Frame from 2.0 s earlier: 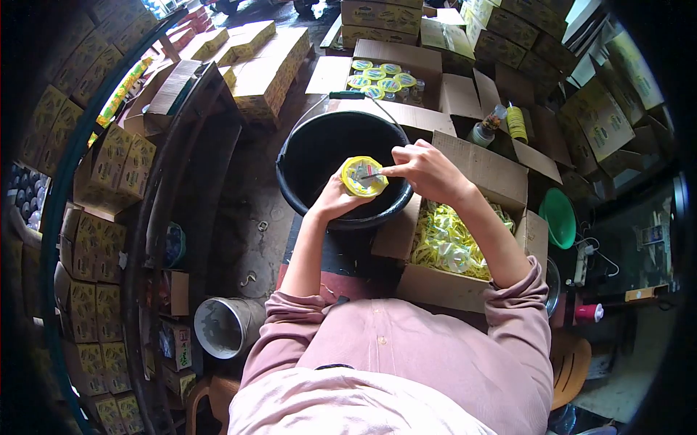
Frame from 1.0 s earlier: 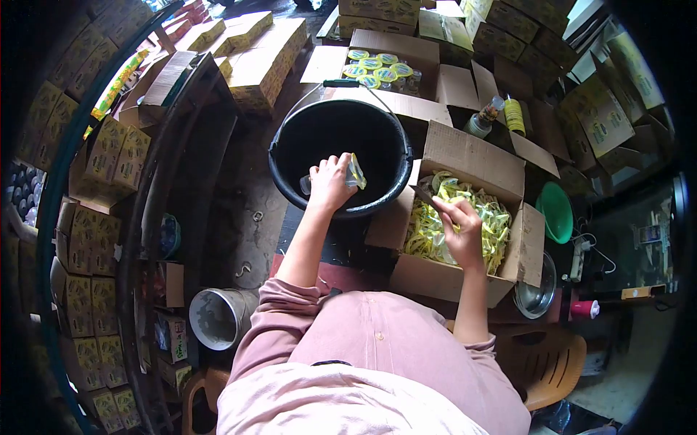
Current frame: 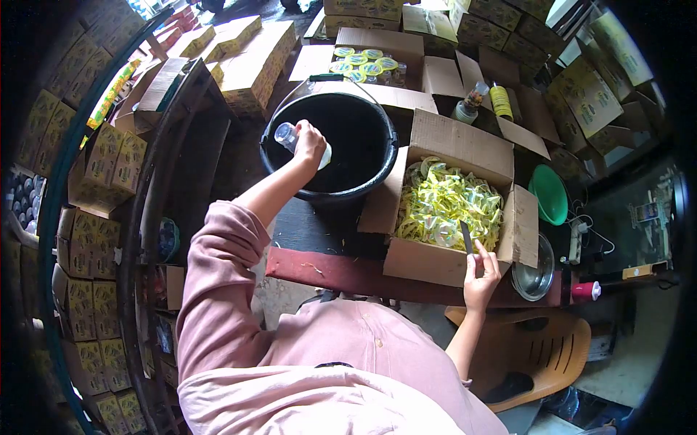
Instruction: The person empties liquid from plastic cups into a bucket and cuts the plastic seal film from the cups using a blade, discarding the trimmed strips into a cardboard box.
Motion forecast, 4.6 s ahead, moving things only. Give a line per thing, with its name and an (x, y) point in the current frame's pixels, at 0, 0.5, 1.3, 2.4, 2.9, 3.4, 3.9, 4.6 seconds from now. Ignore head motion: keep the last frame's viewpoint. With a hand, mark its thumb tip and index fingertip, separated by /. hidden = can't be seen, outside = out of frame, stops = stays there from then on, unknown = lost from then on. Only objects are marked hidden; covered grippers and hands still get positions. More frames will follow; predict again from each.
clear plastic cup with yellow rim: (302, 144) (296, 163) (302, 172) (447, 186) (484, 212) (488, 216) (489, 216) (494, 236)
metal cutter blade: (466, 238) (468, 242) (483, 245) (513, 219) (511, 208) (502, 212) (500, 215) (505, 219)
left hand: (310, 146)/(308, 140) (303, 183)/(307, 155) (312, 193)/(300, 172) (447, 185)/(449, 171) (485, 232)/(485, 190) (492, 241)/(485, 195) (494, 244)/(491, 199) (495, 258)/(505, 230)
right hand: (472, 256)/(478, 241) (475, 260)/(480, 246) (484, 264)/(492, 251) (507, 236)/(514, 226) (528, 218)/(527, 209) (520, 224)/(520, 211) (520, 226)/(520, 217) (521, 219)/(522, 205)

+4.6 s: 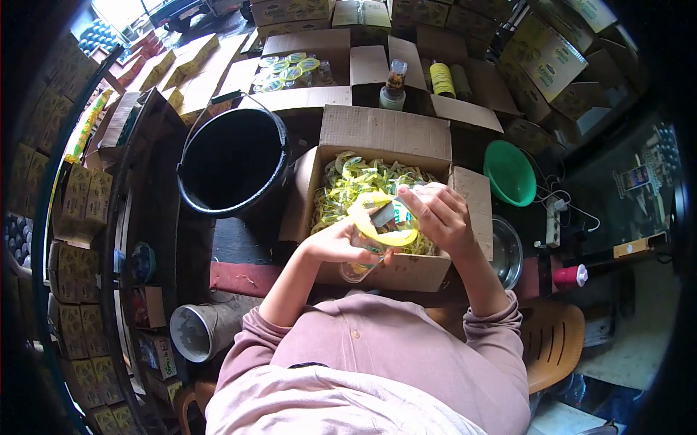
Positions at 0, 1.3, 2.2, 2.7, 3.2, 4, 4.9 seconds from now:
clear plastic cup with yellow rim: (374, 236) (378, 229) (382, 214) (382, 226) (375, 222) (379, 216) (354, 176)
metal cutter blade: (386, 213) (391, 203) (395, 197) (397, 200) (386, 194) (383, 192) (431, 186)
left hand: (375, 263)/(395, 227) (380, 258)/(397, 224) (389, 244)/(393, 202) (375, 254)/(397, 248) (348, 236)/(391, 247) (345, 215)/(395, 238) (375, 205)/(344, 155)
right hand: (418, 209)/(404, 192) (413, 200)/(409, 176) (416, 199)/(410, 173) (410, 196)/(409, 171) (397, 197)/(396, 170) (394, 189)/(395, 181) (427, 210)/(432, 195)

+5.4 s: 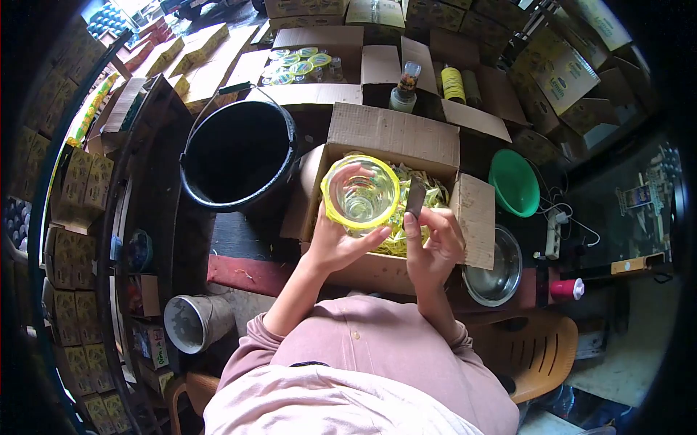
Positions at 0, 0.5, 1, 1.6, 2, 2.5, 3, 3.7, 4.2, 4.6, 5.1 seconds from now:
clear plastic cup with yellow rim: (360, 195) (369, 197) (371, 192) (376, 193) (376, 194) (382, 196) (389, 198) (352, 195) (355, 204) (356, 201) (353, 194)
metal cutter blade: (415, 199) (419, 201) (410, 209) (417, 200) (419, 191) (424, 191) (432, 181) (403, 186) (395, 206) (401, 185) (395, 194)
left hand: (391, 231)/(357, 166) (393, 232)/(361, 171) (396, 227)/(362, 172) (404, 222)/(361, 174) (402, 226)/(369, 172) (401, 228)/(367, 176) (405, 232)/(372, 172) (353, 217)/(351, 166) (362, 234)/(351, 177) (363, 237)/(356, 176) (365, 226)/(352, 170)
right hand: (406, 216)/(417, 208) (409, 218)/(419, 214) (401, 222)/(410, 217) (405, 215)/(414, 208) (409, 213)/(417, 202) (416, 213)/(424, 206) (424, 204)/(433, 193) (393, 214)/(403, 213) (386, 231)/(391, 228) (393, 211)/(402, 208) (389, 219)/(396, 218)

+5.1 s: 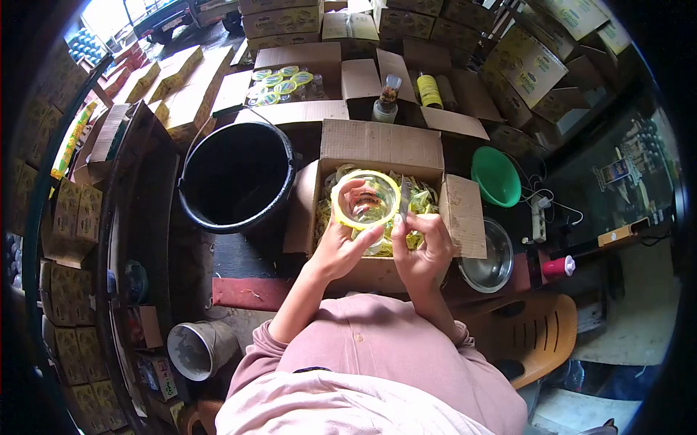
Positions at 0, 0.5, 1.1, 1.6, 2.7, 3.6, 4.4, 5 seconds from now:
metal cutter blade: (404, 198) (400, 185) (404, 184) (404, 184) (396, 188) (399, 186) (405, 187) (399, 187)
right hand: (401, 220)/(407, 219) (400, 206)/(404, 199) (403, 209)/(408, 203) (405, 208)/(408, 201) (395, 211)/(402, 207) (399, 209)/(403, 204) stops

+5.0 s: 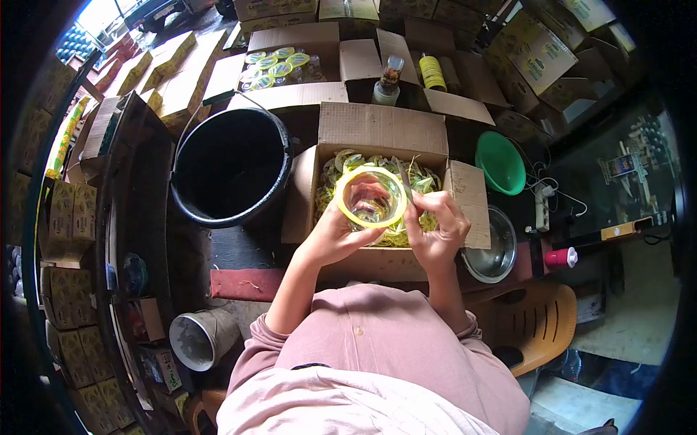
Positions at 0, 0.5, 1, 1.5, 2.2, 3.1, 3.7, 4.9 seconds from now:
left hand: (383, 228)/(374, 177) (384, 237)/(383, 183) (383, 236)/(383, 185) (385, 239)/(387, 186) (387, 216)/(369, 170) (381, 223)/(372, 177) (384, 229)/(378, 183) (387, 235)/(363, 168)

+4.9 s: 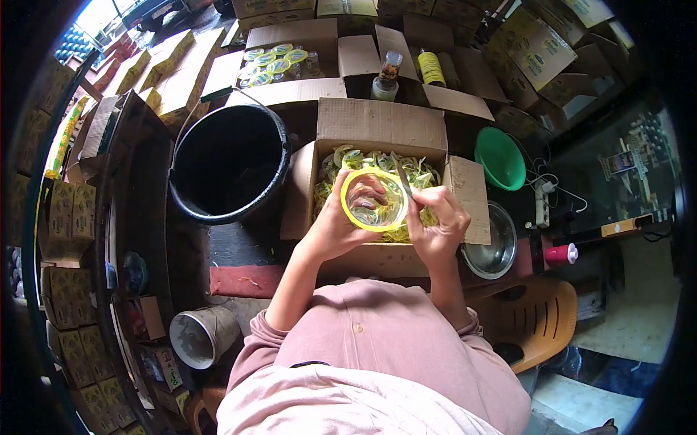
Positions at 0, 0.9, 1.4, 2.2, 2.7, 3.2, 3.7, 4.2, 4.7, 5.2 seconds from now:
clear plastic cup with yellow rim: (374, 201) (371, 187) (367, 186) (375, 197) (375, 199) (375, 195) (378, 201) (374, 197) (382, 203) (377, 186)
metal cutter blade: (402, 176) (407, 175) (407, 186) (411, 179) (408, 179) (420, 177) (411, 182) (416, 192) (415, 181) (415, 183)
left hand: (386, 229)/(361, 162) (385, 217)/(369, 162) (388, 213)/(365, 162) (389, 226)/(379, 174) (386, 226)/(382, 178) (390, 223)/(381, 173) (391, 232)/(386, 181) (396, 226)/(383, 175) (398, 233)/(389, 180) (389, 217)/(374, 166)
right hand: (410, 198)/(413, 194) (407, 199)/(416, 199) (408, 209)/(413, 208) (414, 201)/(416, 191) (415, 201)/(417, 191) (418, 202)/(423, 195) (413, 203)/(418, 201) (412, 213)/(420, 213) (414, 209)/(422, 204) (415, 205)/(422, 204)

